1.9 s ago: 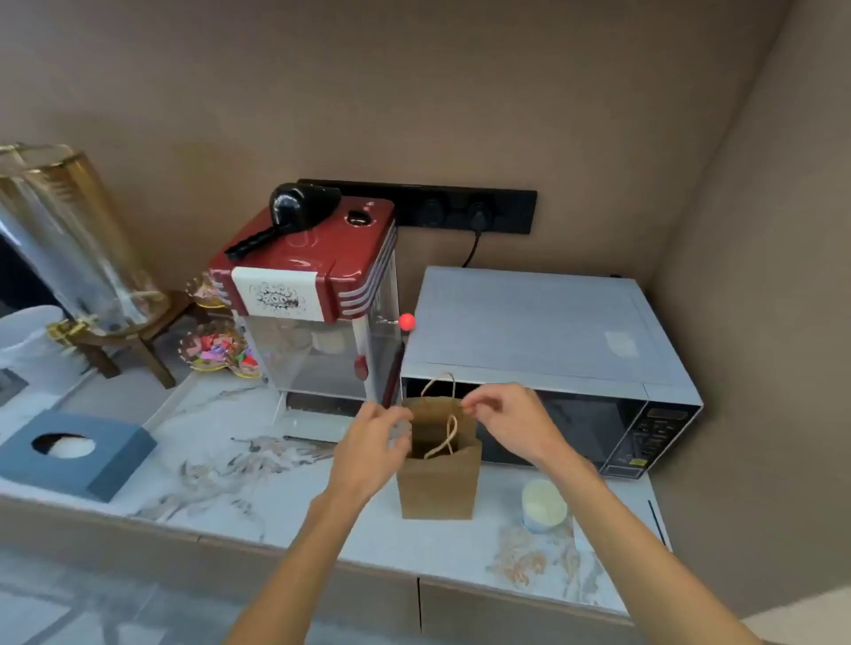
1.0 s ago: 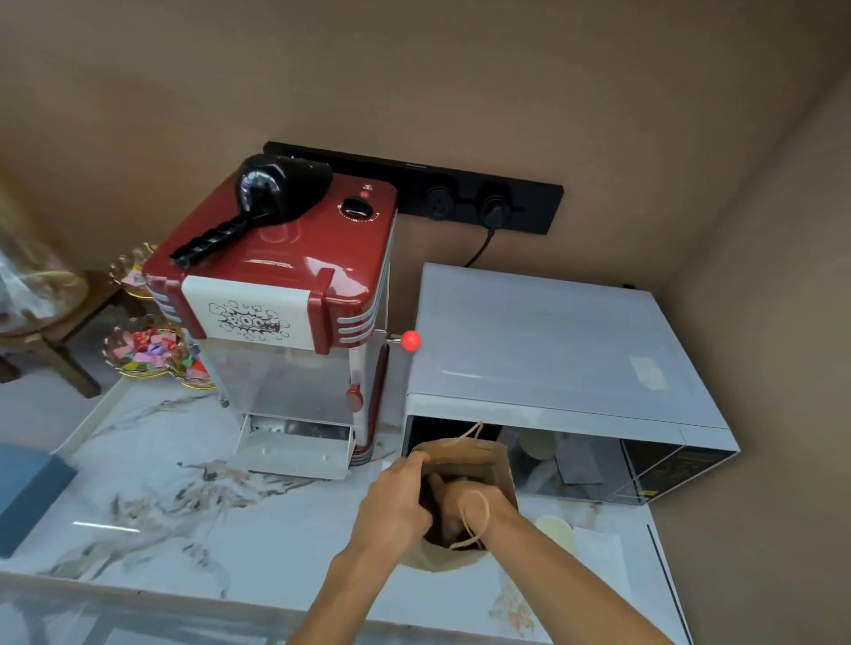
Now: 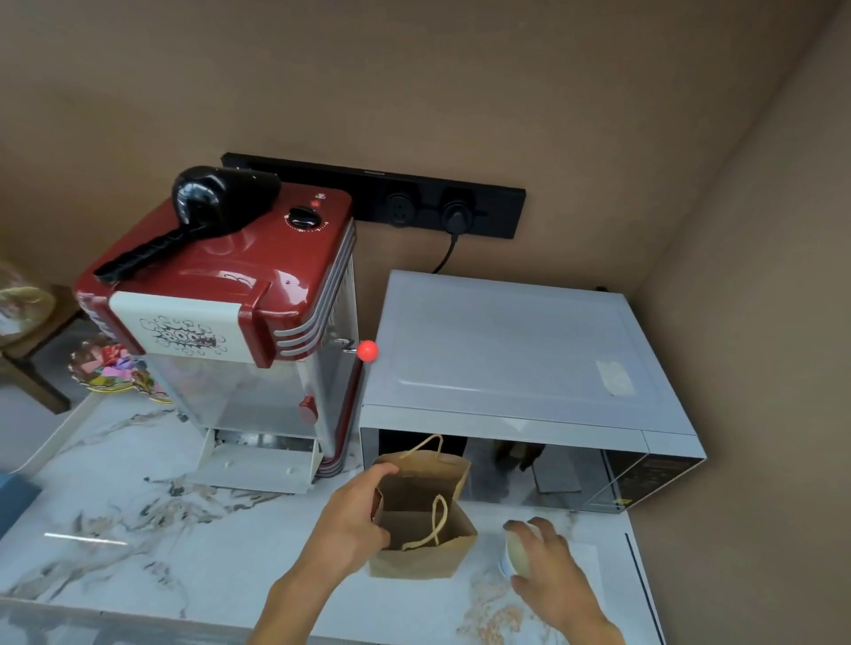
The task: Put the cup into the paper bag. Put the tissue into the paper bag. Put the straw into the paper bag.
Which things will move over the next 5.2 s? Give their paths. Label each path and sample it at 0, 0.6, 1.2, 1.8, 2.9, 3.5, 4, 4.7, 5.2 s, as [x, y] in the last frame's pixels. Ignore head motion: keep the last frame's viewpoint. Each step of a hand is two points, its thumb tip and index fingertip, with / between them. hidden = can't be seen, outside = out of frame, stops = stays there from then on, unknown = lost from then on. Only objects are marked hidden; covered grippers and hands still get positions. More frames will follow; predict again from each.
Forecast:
brown paper bag: [420, 519] [417, 532] [429, 518] [427, 514] [436, 515] [434, 531] [439, 519] [446, 515] [446, 510]
paper cup: [519, 553] [432, 500] hidden hidden [424, 524] stops
white tissue: [586, 565] [586, 565] [586, 565] [586, 565] [564, 551] [431, 482] [463, 519] [455, 523] [455, 523]
thin black straw: [644, 585] [644, 585] [644, 585] [644, 585] [644, 585] [644, 585] [644, 585] [644, 585] [591, 570]
left hand: [382, 538]/[396, 465] [386, 537]/[410, 468] [396, 527]/[405, 459] [384, 523]/[399, 460] [389, 535]/[406, 464] [387, 527]/[419, 472] [397, 531]/[410, 461] [401, 534]/[417, 464] [412, 534]/[416, 462]
right hand: [516, 574]/[502, 521] [442, 523]/[404, 488] [422, 533]/[421, 502] [399, 516]/[404, 504] [565, 567]/[573, 550] [438, 480]/[414, 479] [448, 496]/[445, 503] [602, 525]/[588, 520] [661, 617]/[651, 616]

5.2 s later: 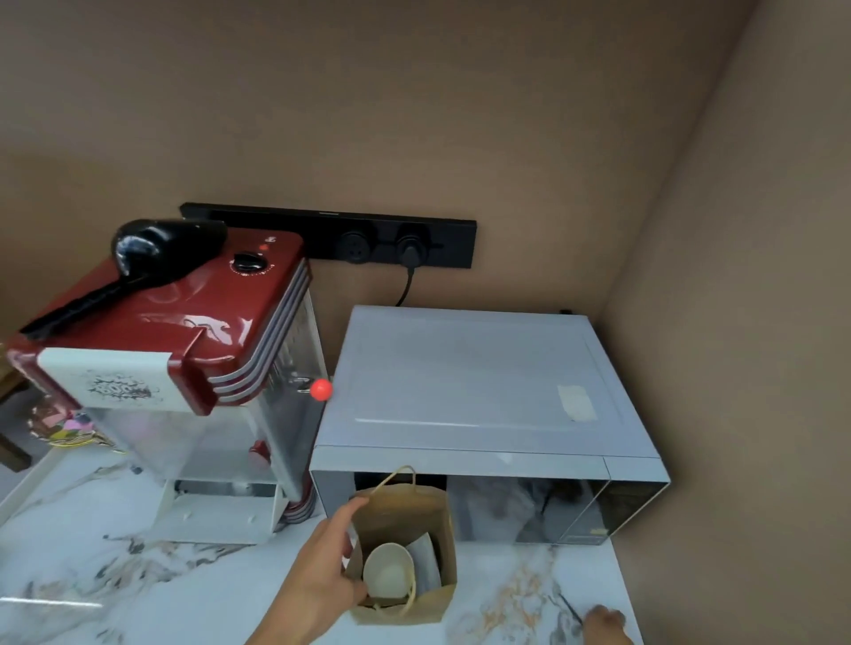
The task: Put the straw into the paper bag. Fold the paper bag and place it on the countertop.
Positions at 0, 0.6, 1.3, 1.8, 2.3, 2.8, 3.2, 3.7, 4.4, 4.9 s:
brown paper bag: [403, 555] [402, 557] [404, 568] [396, 575] [411, 585] [410, 597] [410, 602] [410, 595] [414, 597] [438, 584]
thin black straw: [572, 610] [351, 505] hidden hidden hidden hidden hidden hidden hidden hidden
left hand: [368, 584]/[373, 504] [370, 590]/[375, 491] [373, 591]/[378, 497] [346, 603]/[325, 528] [381, 599]/[392, 570] [358, 584]/[376, 585] [391, 583]/[400, 572] [395, 566]/[395, 565] [384, 585]/[383, 594] [409, 550]/[356, 550]
right hand: outside [431, 504]/[420, 508] [382, 589]/[385, 587] [510, 534]/[486, 535] [434, 603]/[422, 561] [476, 588]/[446, 579] [408, 589]/[410, 552] [418, 572]/[430, 569] [451, 592]/[461, 607] [481, 568]/[505, 592]

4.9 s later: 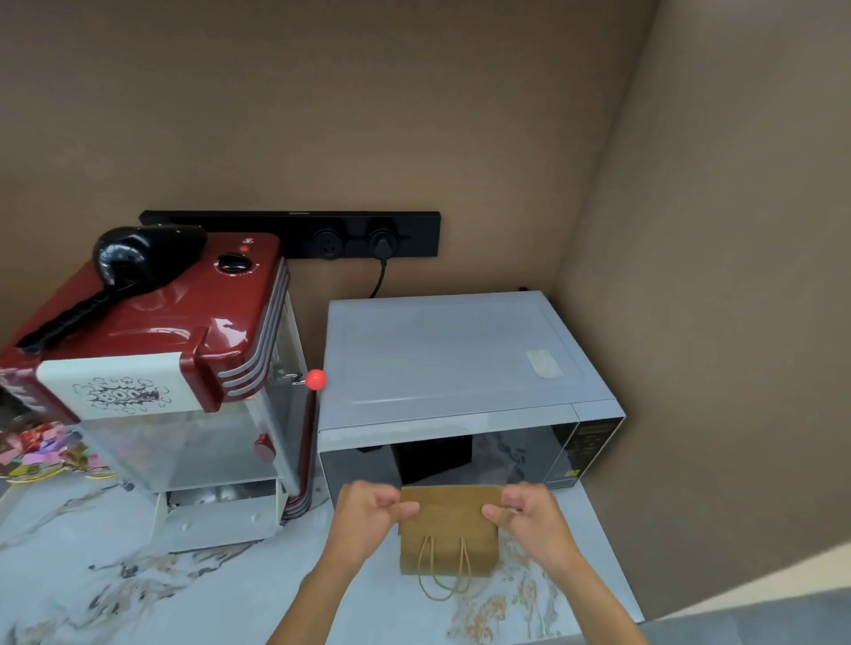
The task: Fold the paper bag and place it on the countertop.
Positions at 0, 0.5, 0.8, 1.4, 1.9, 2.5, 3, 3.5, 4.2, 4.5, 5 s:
brown paper bag: [449, 531] [527, 463] [653, 512] outside outside outside [832, 471] [819, 484] [815, 483] [812, 483] [808, 480]
left hand: [418, 509]/[372, 516] [490, 418]/[429, 423] [610, 444]/[556, 456] outside outside outside [799, 461]/[804, 457] [802, 473]/[797, 465] [790, 463]/[780, 472] [779, 465]/[767, 467] [772, 461]/[758, 460]
right hand: [482, 513]/[506, 526] [581, 435]/[584, 451] [727, 498]/[712, 498] outside outside outside [839, 461]/outside [818, 468]/[808, 467] [811, 457]/[808, 463] [824, 457]/[821, 465] [819, 455]/[828, 465]

